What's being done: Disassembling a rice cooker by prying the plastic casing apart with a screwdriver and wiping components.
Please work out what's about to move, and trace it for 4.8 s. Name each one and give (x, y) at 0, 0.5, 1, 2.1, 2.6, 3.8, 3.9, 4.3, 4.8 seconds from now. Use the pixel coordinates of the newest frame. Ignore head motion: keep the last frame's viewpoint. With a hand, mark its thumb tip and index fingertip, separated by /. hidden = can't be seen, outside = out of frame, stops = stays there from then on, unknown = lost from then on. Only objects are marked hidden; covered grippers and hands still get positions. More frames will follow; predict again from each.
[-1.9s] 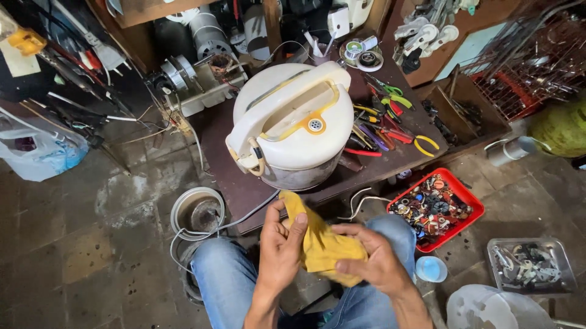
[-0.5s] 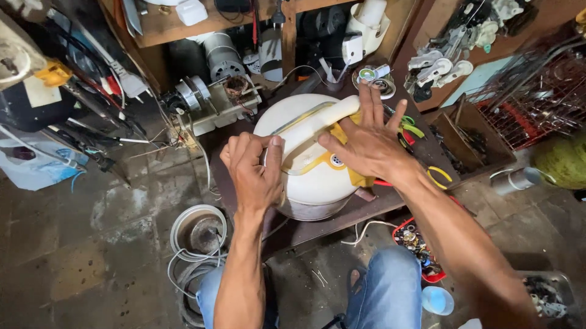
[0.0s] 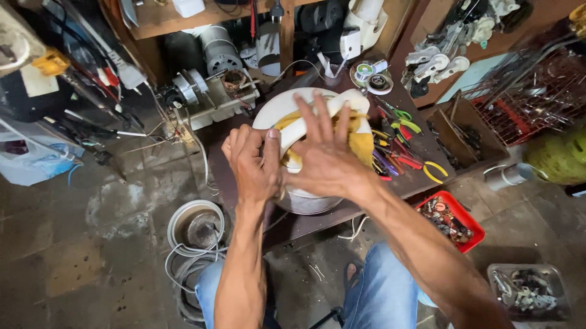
yellow cloth: (353, 142) (326, 144) (326, 136) (328, 133) (336, 105) (327, 132) (326, 133) (337, 94) (346, 133)
right hand: (259, 177)/(296, 164) (291, 197)/(307, 174) (308, 153)/(331, 146) (279, 171)/(292, 167) (308, 128)/(346, 154) (282, 199)/(289, 166) (282, 188)/(291, 166) (315, 123)/(341, 145) (282, 182)/(284, 155)

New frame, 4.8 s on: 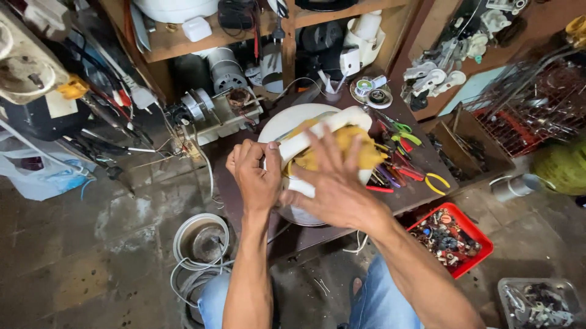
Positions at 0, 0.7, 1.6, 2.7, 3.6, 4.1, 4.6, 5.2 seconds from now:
yellow cloth: (343, 146) (325, 149) (334, 139) (342, 127) (369, 158) (348, 167) (358, 128) (370, 154)
left hand: (271, 145)/(272, 159) (268, 145)/(274, 159) (268, 144)/(274, 158) (269, 146)/(272, 160) (271, 143)/(273, 159) (270, 143)/(277, 159) (280, 154)/(276, 150) (280, 155)/(275, 149)
right hand: (281, 195)/(285, 168) (311, 178)/(308, 168) (296, 154)/(341, 137) (309, 130)/(342, 162) (296, 147)/(334, 158) (349, 178)/(344, 173) (369, 137)/(360, 134) (367, 137)/(347, 140)

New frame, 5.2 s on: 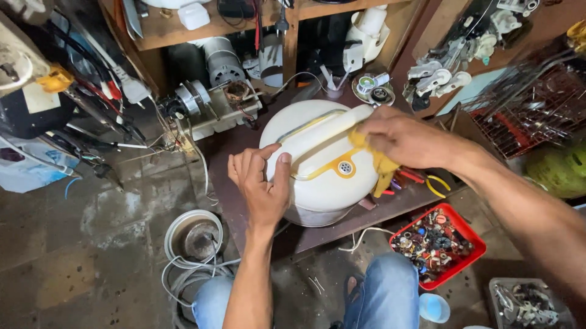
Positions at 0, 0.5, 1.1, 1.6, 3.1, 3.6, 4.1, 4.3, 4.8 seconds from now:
yellow cloth: (377, 157) (374, 129) (375, 155) (370, 159) (371, 153) (369, 150) (374, 147) (366, 150) (365, 131)
right hand: (375, 139)/(354, 141) (379, 144)/(365, 133) (313, 171)/(309, 184) (303, 194)/(298, 176) (269, 210)/(301, 157) (306, 216)/(301, 175) (288, 185)/(319, 140) (280, 217)/(295, 168) (297, 166)/(332, 147)

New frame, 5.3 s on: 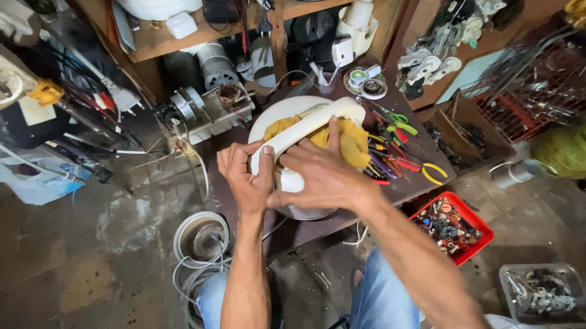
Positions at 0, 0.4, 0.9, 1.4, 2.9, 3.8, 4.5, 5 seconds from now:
yellow cloth: (339, 142) (343, 125) (339, 128) (378, 143) (367, 128) (368, 260) (224, 254) (197, 248)
left hand: (266, 149)/(261, 147) (265, 149)/(262, 146) (263, 148)/(261, 145) (264, 147)/(261, 144) (267, 147)/(266, 148) (271, 205)/(262, 190) (220, 253)/(214, 248) (185, 250)/(181, 237)
right hand: (263, 202)/(283, 167) (309, 160)/(321, 143) (319, 158)/(318, 144) (372, 138)/(375, 128) (277, 157)/(322, 124) (373, 239)/(380, 224) (388, 230)/(385, 226) (383, 193)/(376, 195)

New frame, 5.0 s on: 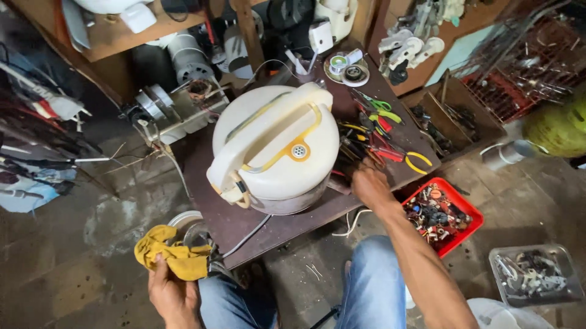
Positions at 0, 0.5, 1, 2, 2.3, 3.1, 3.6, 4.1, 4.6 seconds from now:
yellow cloth: (172, 253) (186, 235) (197, 154) (215, 152) stops
red toothbrush: (342, 174) (379, 168) (313, 155) (325, 126) (326, 121) (311, 135) (286, 165) (279, 165) (296, 141)
left hand: (158, 256)/(155, 243) (181, 238)/(177, 230) (215, 163)/(203, 158) (227, 155)/(216, 165) (227, 155)/(215, 164) (228, 156)/(216, 165) (227, 155)/(216, 164) (229, 157)/(216, 167) (228, 156)/(215, 169)
right hand: (363, 185)/(357, 188) (392, 181)/(386, 168) (338, 169)/(324, 160) (339, 143)/(329, 131) (344, 135)/(336, 122) (327, 144)/(323, 146) (294, 170)/(291, 177) (291, 170)/(284, 175) (314, 151)/(302, 154)

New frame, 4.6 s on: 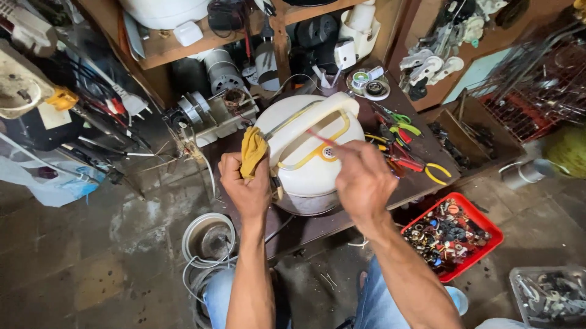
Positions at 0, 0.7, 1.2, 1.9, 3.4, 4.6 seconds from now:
red toothbrush: (328, 142) (348, 133) (351, 130) (353, 128) (346, 136) (357, 130)
right hand: (344, 152)/(333, 155) (364, 147)/(353, 147) (357, 142)/(357, 137) (365, 140)/(364, 133) (362, 149)/(357, 151) (365, 145)/(362, 141)

